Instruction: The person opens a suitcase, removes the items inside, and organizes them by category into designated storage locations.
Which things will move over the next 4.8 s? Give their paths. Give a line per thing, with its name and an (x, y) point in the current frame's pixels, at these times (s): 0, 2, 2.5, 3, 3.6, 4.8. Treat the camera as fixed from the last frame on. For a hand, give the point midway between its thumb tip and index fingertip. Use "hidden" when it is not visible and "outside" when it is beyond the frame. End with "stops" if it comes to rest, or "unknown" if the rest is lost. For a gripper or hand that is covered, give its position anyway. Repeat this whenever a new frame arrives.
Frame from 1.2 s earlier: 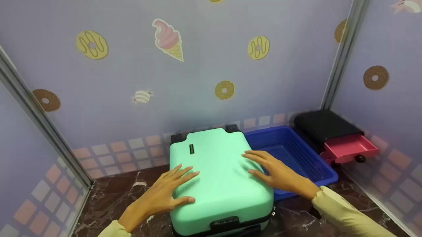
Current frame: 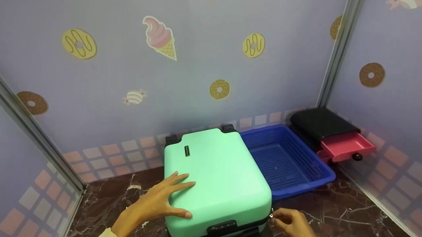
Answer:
mint green suitcase: (216, 182) (216, 181) (216, 180) (215, 179) (213, 177) (187, 178)
left hand: (192, 195) (172, 173) (172, 173) (167, 155) (170, 145) (130, 182)

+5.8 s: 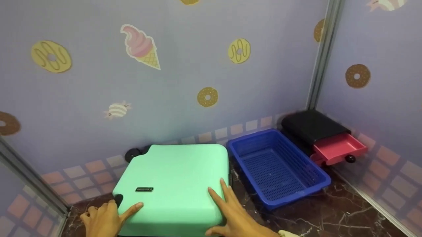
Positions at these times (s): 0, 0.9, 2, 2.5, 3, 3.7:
mint green suitcase: (175, 190) (183, 185) stops
left hand: (127, 206) (135, 184) (151, 191) (158, 193) (159, 193) (131, 177)
right hand: (206, 201) (227, 178) (242, 193) (246, 201) (241, 218) (227, 220)

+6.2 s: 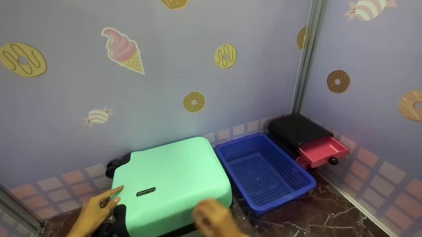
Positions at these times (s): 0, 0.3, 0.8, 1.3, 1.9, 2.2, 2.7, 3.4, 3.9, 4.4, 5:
mint green suitcase: (170, 188) (170, 190) (170, 191) (170, 192) (168, 195) (169, 195) (165, 200) (164, 201) (158, 203) (160, 203) (172, 198)
left hand: (121, 191) (118, 191) (116, 191) (121, 205) (109, 180) (112, 181) (108, 199) (110, 188) (100, 212) (103, 219) (127, 215)

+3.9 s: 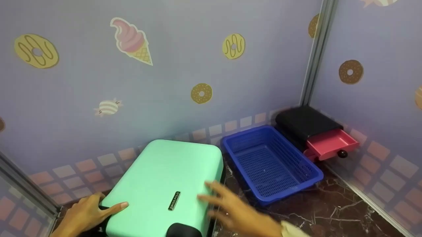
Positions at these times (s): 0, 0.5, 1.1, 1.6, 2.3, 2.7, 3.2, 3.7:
mint green suitcase: (167, 191) (168, 191) (180, 187) (187, 186) stops
left hand: (111, 198) (115, 205) (137, 201) (145, 191) (169, 207) (169, 206) (168, 207) (146, 188)
right hand: (199, 204) outside (227, 201) (243, 185) (244, 199) (248, 206) (244, 222) (227, 232)

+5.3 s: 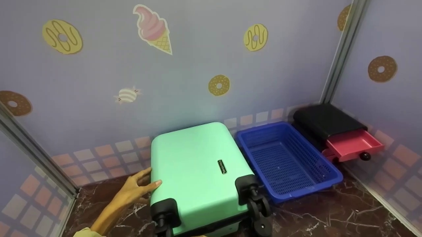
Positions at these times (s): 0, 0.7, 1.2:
left hand: (153, 171) (154, 169) (156, 144)

